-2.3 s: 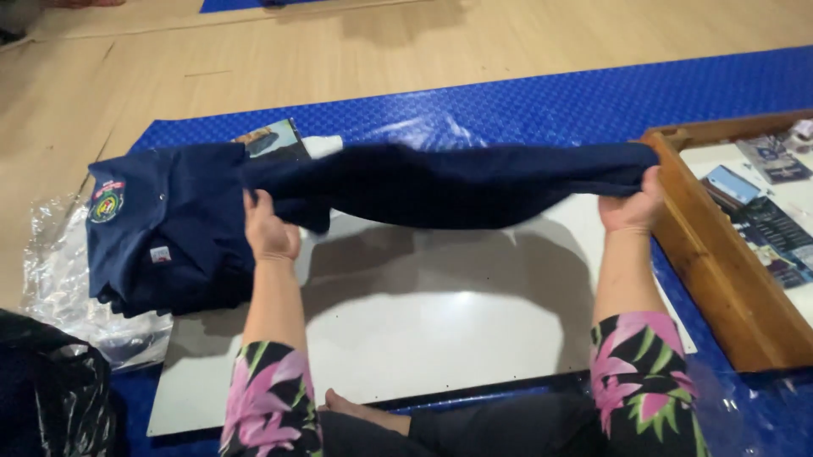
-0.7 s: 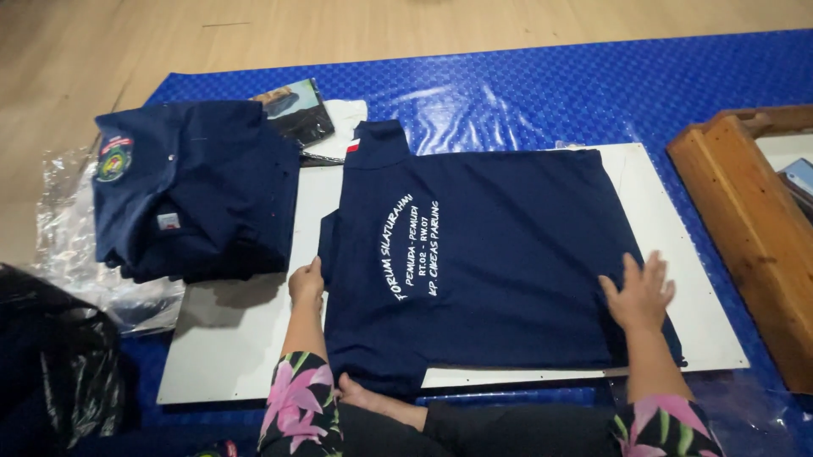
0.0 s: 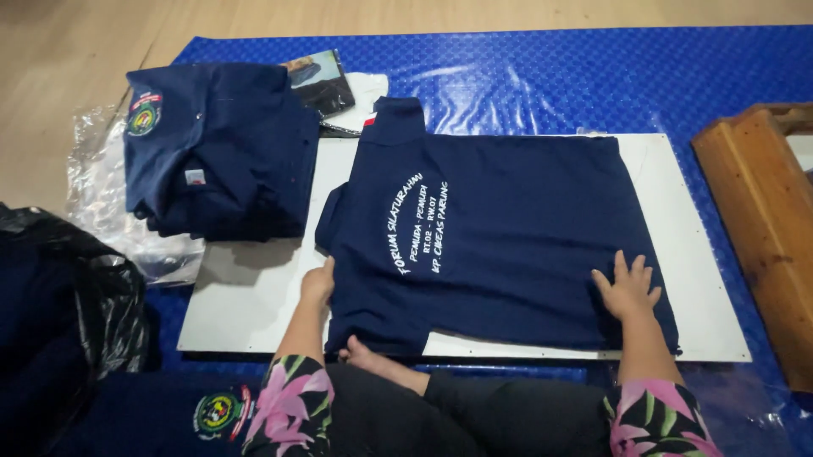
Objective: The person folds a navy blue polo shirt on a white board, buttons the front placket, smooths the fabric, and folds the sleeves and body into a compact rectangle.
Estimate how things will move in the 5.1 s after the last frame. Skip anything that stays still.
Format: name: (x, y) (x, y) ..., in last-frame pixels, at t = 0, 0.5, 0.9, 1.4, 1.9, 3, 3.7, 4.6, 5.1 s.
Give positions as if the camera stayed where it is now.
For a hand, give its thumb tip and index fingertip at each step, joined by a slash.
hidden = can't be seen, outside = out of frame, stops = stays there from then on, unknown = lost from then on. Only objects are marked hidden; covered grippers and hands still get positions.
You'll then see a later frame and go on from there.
left hand: (329, 258)/(331, 278) (342, 280)/(330, 272) (412, 344)/(407, 340) (381, 342)/(363, 311) (377, 334)/(359, 305) (376, 263)/(357, 239) (326, 255)/(316, 249) (334, 287)/(316, 304) (333, 316)/(336, 316)
right hand: (596, 269)/(621, 254) (602, 350)/(623, 293) (543, 338)/(548, 331) (571, 344)/(580, 339) (597, 339)/(619, 314) (518, 284)/(534, 251) (562, 280)/(581, 260) (645, 323)/(674, 315) (650, 320)/(662, 332)

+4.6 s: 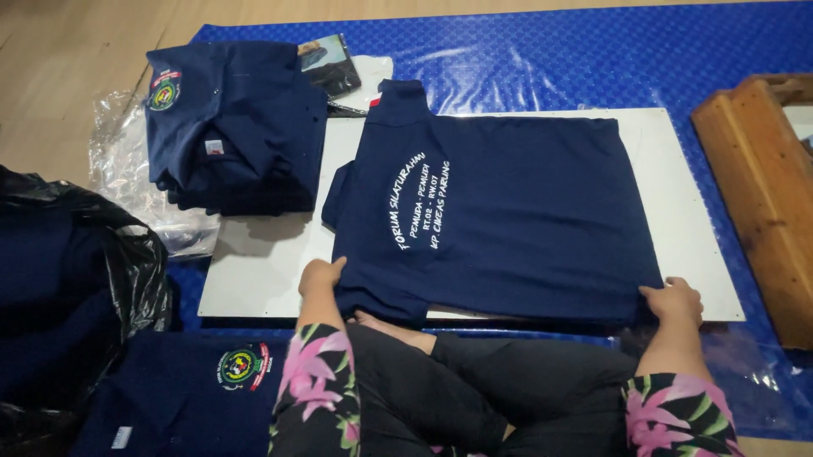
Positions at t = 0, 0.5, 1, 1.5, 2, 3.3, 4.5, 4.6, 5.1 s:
navy polo shirt with white lettering: (490, 216) (490, 215) (487, 194) (486, 196) (486, 190) (505, 227) stops
left hand: (344, 257)/(327, 274) (344, 283)/(346, 284) (337, 197)/(332, 183) (300, 241)/(301, 238) (339, 232)/(337, 240) (370, 278)/(358, 280) (353, 248)/(351, 246) (369, 252)/(361, 252) (373, 244)/(362, 260)
right hand: (643, 287)/(671, 279) (648, 285)/(659, 295) (662, 250)/(662, 246) (652, 267)/(661, 262) (641, 260)/(659, 264) (678, 270)/(692, 261) (459, 254)/(459, 255) (452, 258)/(454, 260) (447, 272)/(450, 271)

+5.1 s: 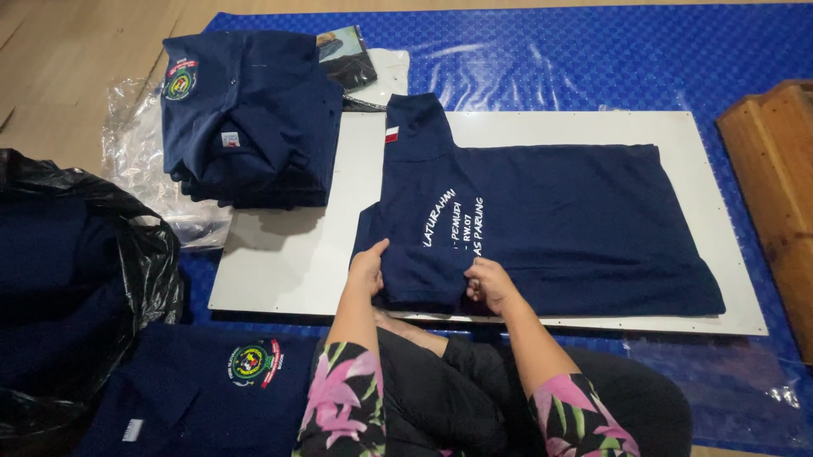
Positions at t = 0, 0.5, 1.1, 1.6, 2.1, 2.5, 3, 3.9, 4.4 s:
navy polo shirt with white lettering: (528, 230) (527, 229) (525, 230) (532, 230) (527, 232) (490, 229) (491, 225) (503, 237) (494, 233)
left hand: (391, 242)/(378, 257) (390, 242)/(380, 245) (359, 237)/(358, 235) (421, 253)/(410, 234) (444, 273)/(430, 239) (404, 261)/(389, 224) (430, 266)/(399, 234) (428, 253)/(408, 230) (423, 253)/(396, 230)
right hand: (465, 272)/(467, 271) (459, 264)/(467, 259) (455, 257)/(464, 239) (434, 287)/(444, 250) (613, 255)/(625, 239) (648, 260)/(671, 262) (653, 240)/(671, 247) (675, 270)/(695, 253) (636, 227)/(664, 218)

